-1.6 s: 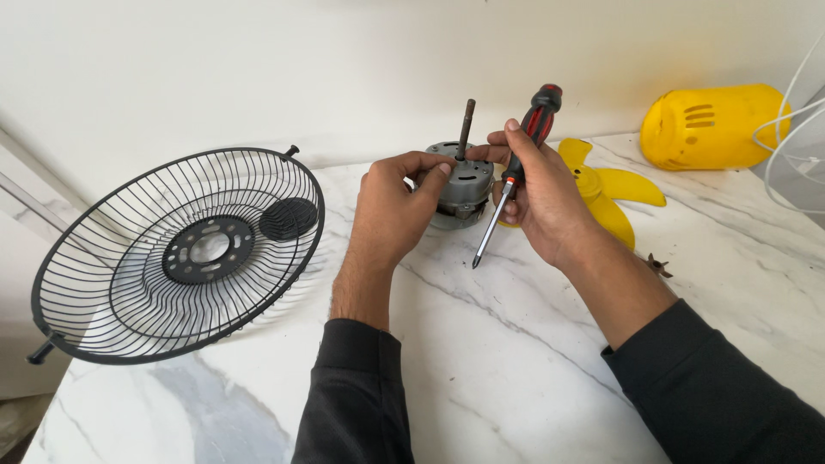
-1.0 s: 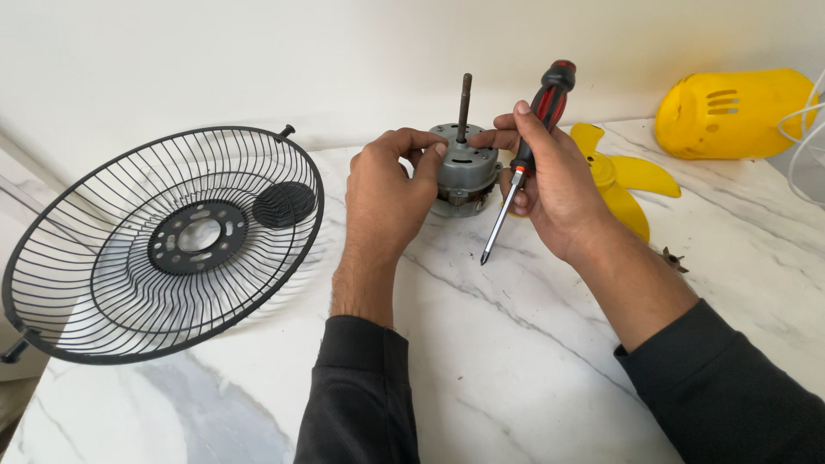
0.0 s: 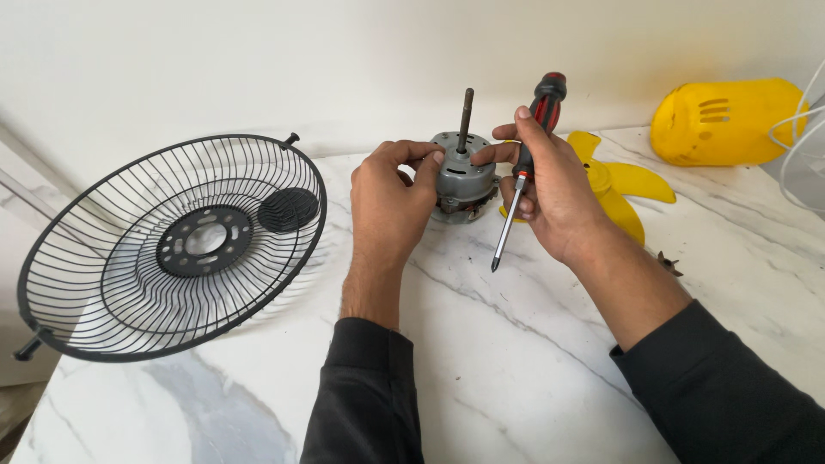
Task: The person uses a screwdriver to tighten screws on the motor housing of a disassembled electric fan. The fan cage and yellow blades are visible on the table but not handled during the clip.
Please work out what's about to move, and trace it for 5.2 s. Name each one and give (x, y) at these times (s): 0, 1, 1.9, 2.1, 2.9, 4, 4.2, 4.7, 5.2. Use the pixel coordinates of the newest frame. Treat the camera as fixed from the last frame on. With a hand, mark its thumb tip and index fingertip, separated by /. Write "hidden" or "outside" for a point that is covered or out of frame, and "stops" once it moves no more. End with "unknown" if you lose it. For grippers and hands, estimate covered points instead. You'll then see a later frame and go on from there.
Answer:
red and black screwdriver: (523, 171) (523, 173) (552, 118) (545, 120) (540, 139) (538, 146) (536, 145) (537, 145) (519, 155)
left hand: (437, 155)/(436, 155) (436, 156)/(437, 160) (428, 154)/(438, 152) (429, 157)/(433, 158) (439, 160)/(441, 155) (431, 159)/(438, 158) (436, 153)/(442, 149) (434, 155)/(435, 156) (418, 152)/(423, 154)
right hand: (527, 110)/(498, 138) (522, 112)/(495, 140) (588, 69)/(547, 87) (528, 102)/(543, 84) (548, 100)/(530, 113) (551, 96)/(517, 118) (550, 98)/(515, 119) (550, 95)/(517, 117) (524, 101)/(497, 128)

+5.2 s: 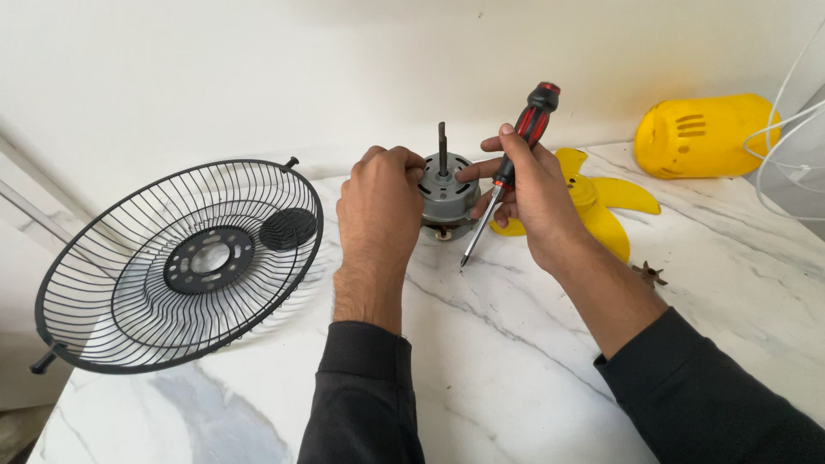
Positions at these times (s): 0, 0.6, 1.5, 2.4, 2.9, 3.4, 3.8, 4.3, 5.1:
red and black screwdriver: (505, 174) (500, 179) (503, 184) (503, 184) (505, 175) (576, 118) (541, 110) (549, 107) (573, 101)
left hand: (412, 172)/(417, 174) (413, 167)/(412, 172) (426, 167)/(417, 162) (426, 166)/(429, 167) (428, 165)/(431, 161) (426, 163)/(436, 154) (434, 163)/(439, 157) (503, 192)/(438, 151) (481, 172)/(445, 175)
right hand: (508, 125)/(485, 149) (495, 129)/(474, 155) (483, 138)/(468, 161) (488, 135)/(466, 160) (514, 120)/(476, 148) (599, 80)/(577, 98) (530, 101)/(531, 87) (544, 87)/(542, 87) (566, 76)/(565, 69)

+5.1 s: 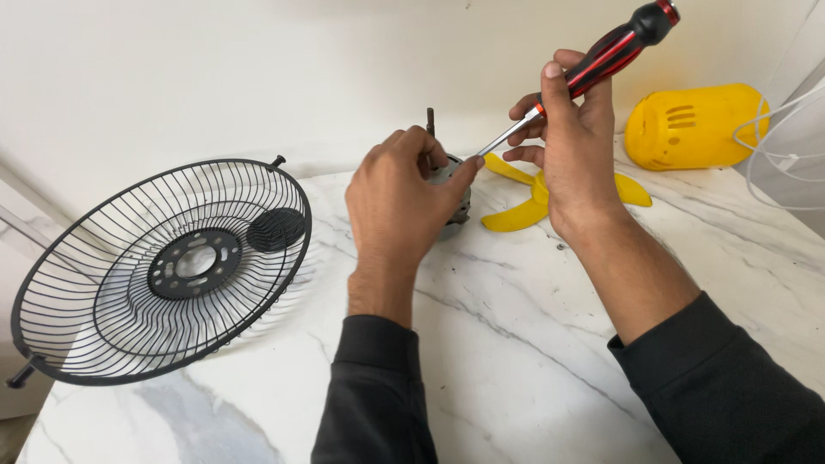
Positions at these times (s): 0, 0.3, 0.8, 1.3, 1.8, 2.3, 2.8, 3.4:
red and black screwdriver: (561, 94) (564, 77) (557, 86) (558, 84) (554, 89) (530, 80) (521, 80) (507, 88)
left hand: (471, 170)/(434, 173) (467, 174)/(456, 169) (472, 178)/(462, 170) (476, 175)/(470, 163) (471, 176)/(462, 173) (470, 177)/(458, 175) (474, 186)/(456, 178) (465, 189)/(454, 180)
right hand: (553, 69)/(552, 62) (550, 62)/(556, 38) (539, 68)/(549, 40) (527, 76)/(547, 35) (513, 90)/(555, 37) (502, 98)/(516, 91) (495, 102)/(515, 91) (481, 111)/(501, 98)

